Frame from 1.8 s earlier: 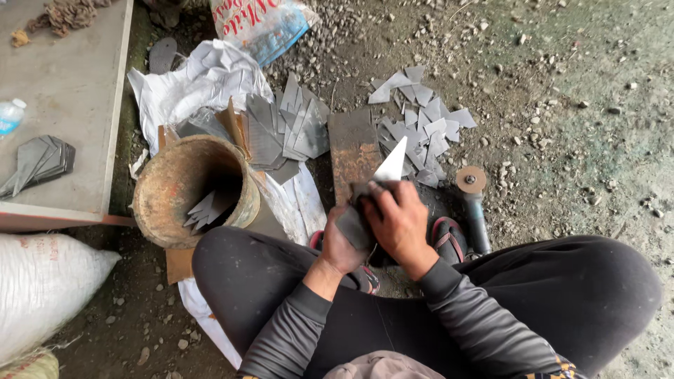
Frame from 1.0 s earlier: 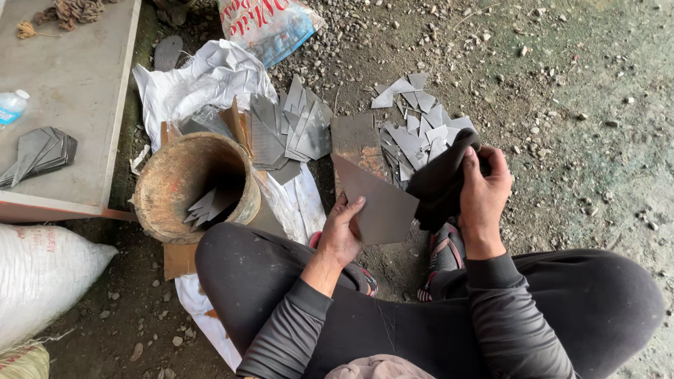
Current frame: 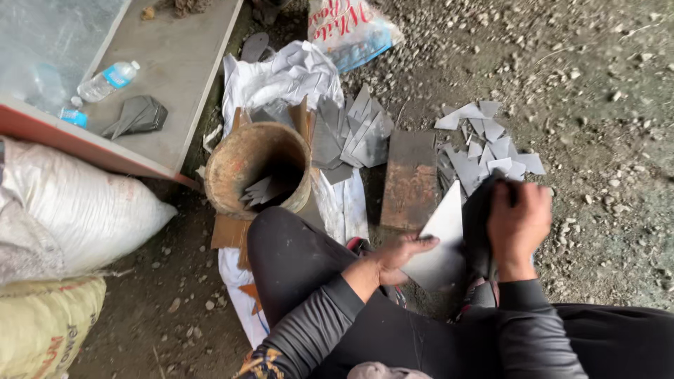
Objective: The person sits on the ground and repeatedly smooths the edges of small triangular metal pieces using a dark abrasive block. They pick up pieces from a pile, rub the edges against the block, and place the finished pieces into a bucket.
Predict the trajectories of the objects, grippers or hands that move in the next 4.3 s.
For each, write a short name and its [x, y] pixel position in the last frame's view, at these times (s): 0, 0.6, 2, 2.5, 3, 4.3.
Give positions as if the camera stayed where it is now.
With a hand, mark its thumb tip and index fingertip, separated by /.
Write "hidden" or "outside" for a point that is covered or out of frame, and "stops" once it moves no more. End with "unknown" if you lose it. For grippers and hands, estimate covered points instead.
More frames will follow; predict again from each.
dark abrasive cloth pad: [479, 226] [479, 218] [445, 216] [435, 222] [438, 220] [420, 235]
kite-shaped metal piece: [439, 244] [235, 152] hidden hidden hidden hidden
kite-shaped metal piece: [374, 141] [374, 141] [374, 141] [367, 133] [356, 129] [395, 181]
left hand: [438, 239]/[440, 241] [229, 158]/[233, 153] [360, 148]/[344, 140] [370, 154]/[344, 133] [362, 149]/[336, 129] [364, 162]/[420, 164]
right hand: [500, 184]/[511, 185] [494, 189]/[505, 192] [455, 193]/[466, 190] [441, 205]/[449, 203] [444, 204]/[452, 202] [429, 204]/[425, 202]

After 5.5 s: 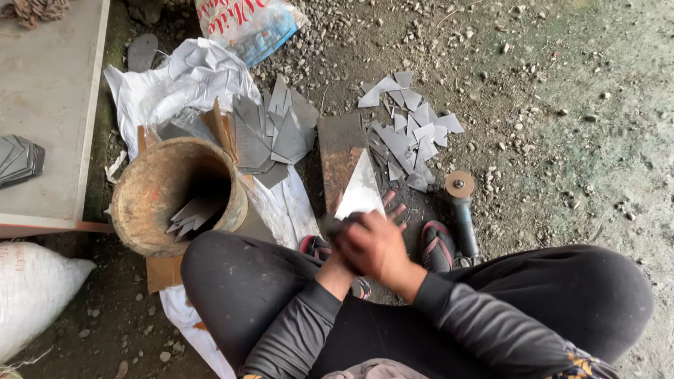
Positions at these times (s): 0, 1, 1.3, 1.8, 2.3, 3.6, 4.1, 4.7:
dark abrasive cloth pad: [339, 228] [406, 206] [442, 159] [374, 202] [452, 135] [378, 190] [352, 219] [362, 198]
kite-shaped metal piece: [361, 196] [378, 220] [382, 217] [366, 198] [370, 211] [366, 201] [346, 192] [376, 179]
left hand: [338, 194]/[384, 184] [365, 198]/[398, 197] [359, 199]/[404, 195] [341, 189]/[377, 182] [348, 194]/[388, 183] [354, 193]/[372, 198] [323, 189]/[364, 185] [344, 195]/[373, 185]
right hand: [343, 232]/[346, 220] [401, 174]/[405, 160] [456, 133]/[466, 124] [375, 206]/[378, 191] [455, 133]/[463, 126] [381, 186]/[379, 184] [346, 243]/[351, 228] [348, 217]/[354, 204]

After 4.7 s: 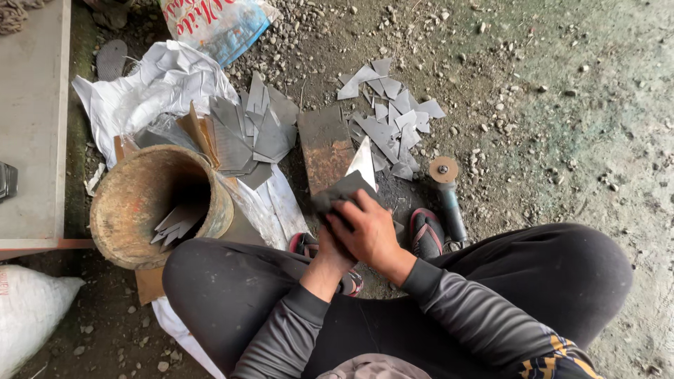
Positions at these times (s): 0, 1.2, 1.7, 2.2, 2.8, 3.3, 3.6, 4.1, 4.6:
dark abrasive cloth pad: [343, 200] [365, 187] [424, 151] [351, 193] [409, 159] [380, 217] [351, 202] [360, 167] [374, 160]
kite-shaped metal piece: [358, 179] [351, 217] [360, 215] [355, 200] [343, 210] [338, 185] [334, 208] [341, 202] [353, 222]
left hand: [328, 197]/[356, 185] [332, 202]/[365, 194] [330, 201]/[375, 194] [323, 197]/[365, 190] [307, 193]/[354, 174] [308, 189]/[321, 174] [320, 191]/[352, 187] [317, 195]/[350, 181] [333, 199]/[368, 188]
right hand: [332, 220]/[335, 206] [351, 198]/[358, 185] [448, 119]/[455, 122] [337, 216]/[342, 200] [424, 137]/[422, 140] [376, 174]/[361, 175] [347, 198]/[347, 182] [343, 193]/[349, 176] [365, 174]/[374, 165]

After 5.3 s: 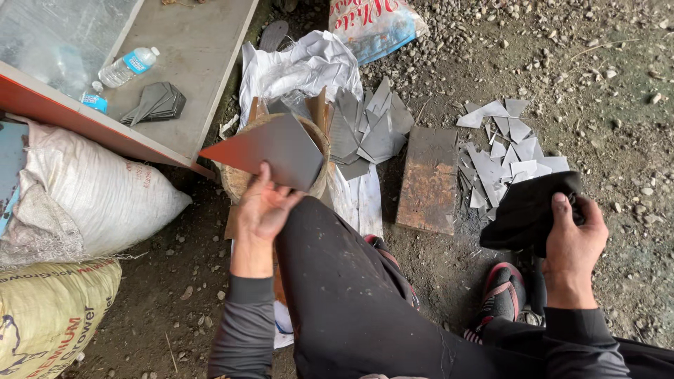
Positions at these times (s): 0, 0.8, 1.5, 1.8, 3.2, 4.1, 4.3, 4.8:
dark abrasive cloth pad: [527, 213] [500, 222] [453, 230] [454, 231] [427, 214] [442, 209] [469, 191] [487, 198]
kite-shaped metal piece: [379, 140] [379, 140] [379, 140] [382, 140] [433, 191] [444, 198] [436, 242] [432, 212]
left hand: [263, 169]/[270, 159] [281, 153]/[284, 148] [385, 159]/[361, 150] [385, 162]/[360, 150] [402, 199]/[441, 201] [406, 202]/[442, 206] [419, 219]/[452, 220] [407, 197]/[442, 199]
right hand: [559, 194]/[560, 195] [508, 205]/[512, 211] [459, 221]/[467, 222] [459, 223]/[467, 225] [404, 239]/[411, 224] [414, 230]/[425, 221] [454, 199]/[469, 195] [472, 207]/[484, 207]

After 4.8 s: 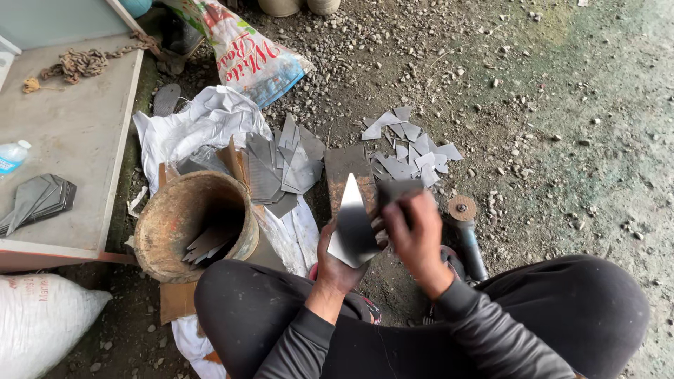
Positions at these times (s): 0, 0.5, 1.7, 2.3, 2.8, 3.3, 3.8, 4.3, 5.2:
dark abrasive cloth pad: [398, 197] [397, 200] [364, 218] [355, 236] [381, 199] [430, 190] [355, 235] [413, 202] [412, 227]
kite-shaped metal piece: [353, 226] [373, 257] [359, 215] [351, 214] [371, 260] [355, 232] [362, 212] [371, 261] [208, 251]
left hand: [331, 220]/[364, 210] [349, 248]/[386, 231] [339, 232]/[371, 224] [329, 229]/[365, 217] [357, 246]/[385, 235] [330, 227]/[366, 209] [329, 237]/[367, 230] [354, 246]/[390, 239] [188, 248]/[189, 248]
right hand: [389, 209]/[398, 206] [412, 177]/[412, 180] [356, 230]/[361, 222] [347, 243]/[355, 235] [372, 208]/[383, 204] [437, 179]/[436, 184] [333, 263]/[339, 247] [432, 175]/[431, 178] [424, 201]/[425, 204]

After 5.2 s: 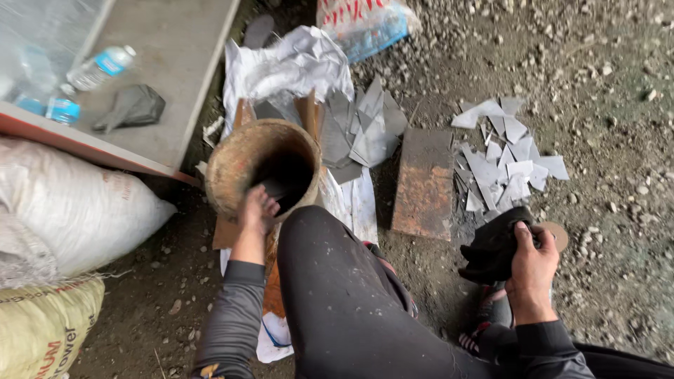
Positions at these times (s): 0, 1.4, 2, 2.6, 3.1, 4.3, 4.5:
dark abrasive cloth pad: [495, 247] [453, 246] [458, 217] [405, 230] [409, 234] [434, 223] [476, 200]
kite-shaped metal piece: [276, 192] [277, 159] stops
kite-shaped metal piece: [373, 140] [377, 134] [383, 120] [433, 203] [428, 217] [427, 262] [435, 271]
left hand: [261, 185]/[261, 184] [381, 154]/[357, 136] [367, 119]/[368, 121] [389, 193]/[431, 202] [397, 212]/[442, 215] [407, 216]/[453, 232] [422, 247]/[463, 251]
right hand: [522, 225]/[521, 228] [463, 232]/[463, 237] [488, 206]/[481, 209] [400, 246]/[407, 230] [400, 241]/[411, 237] [425, 237]/[435, 227] [468, 212]/[481, 203]

